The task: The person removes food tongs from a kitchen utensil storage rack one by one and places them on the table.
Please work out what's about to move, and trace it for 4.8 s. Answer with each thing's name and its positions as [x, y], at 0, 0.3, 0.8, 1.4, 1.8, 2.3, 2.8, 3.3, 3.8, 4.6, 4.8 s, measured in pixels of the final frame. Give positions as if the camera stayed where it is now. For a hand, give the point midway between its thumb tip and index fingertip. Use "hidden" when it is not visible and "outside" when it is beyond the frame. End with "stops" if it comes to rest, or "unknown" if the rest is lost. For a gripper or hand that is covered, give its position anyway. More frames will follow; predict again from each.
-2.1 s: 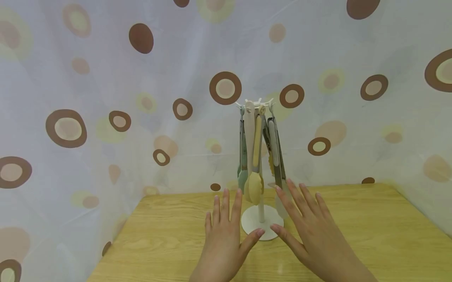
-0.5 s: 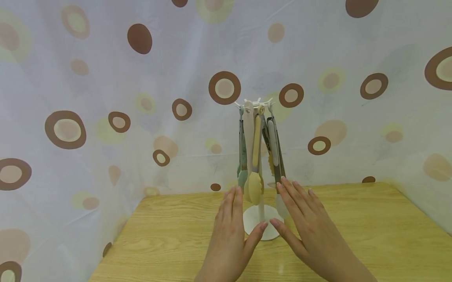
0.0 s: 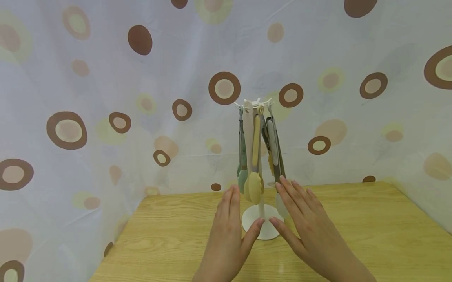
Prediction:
left hand: [253, 198] [253, 198] [259, 192] [258, 175] [257, 164] [256, 149] [255, 132] [248, 111] [252, 104] [254, 108] [254, 108]

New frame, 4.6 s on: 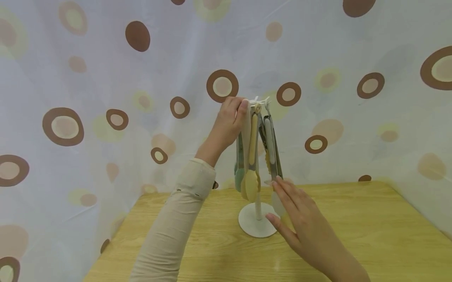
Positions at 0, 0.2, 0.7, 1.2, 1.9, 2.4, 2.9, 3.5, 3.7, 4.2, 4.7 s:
right hand: [273, 196] [274, 194] [277, 183] [279, 162] [280, 147] [277, 147] [276, 147] [277, 148] [277, 147] [278, 146] [280, 144]

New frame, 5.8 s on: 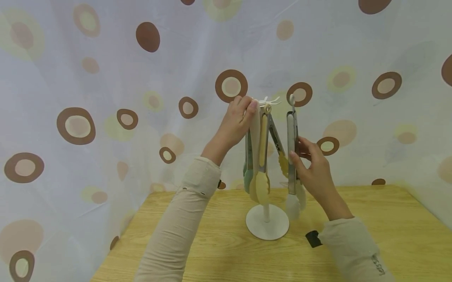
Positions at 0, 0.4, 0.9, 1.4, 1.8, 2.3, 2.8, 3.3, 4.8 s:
steel tongs with grey-white tips: [293, 156] [298, 157] [308, 159] [320, 160] [329, 162] [338, 168] [343, 171] [349, 178] [369, 200]
right hand: [297, 145] [301, 146] [312, 148] [323, 148] [332, 151] [341, 154] [345, 158] [349, 162] [361, 175]

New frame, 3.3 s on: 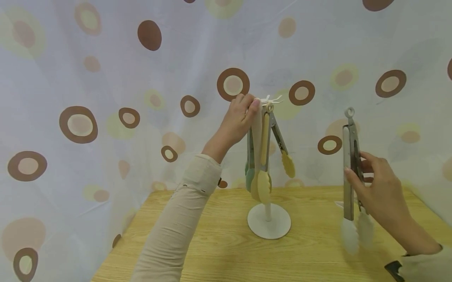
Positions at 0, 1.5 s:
steel tongs with grey-white tips: [352, 177] [373, 199]
right hand: [352, 161] [364, 174]

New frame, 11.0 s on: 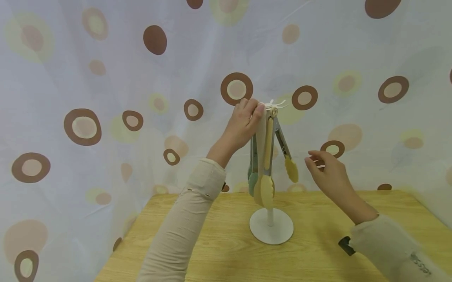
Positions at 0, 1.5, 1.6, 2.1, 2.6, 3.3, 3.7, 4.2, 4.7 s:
steel tongs with yellow tips: [271, 157] [272, 156] [272, 156] [273, 157] [273, 157] [274, 157] [274, 157] [276, 156] [282, 162]
right hand: [308, 155] [277, 146] [277, 146] [277, 147] [278, 148] [278, 148] [279, 148] [282, 148] [286, 153]

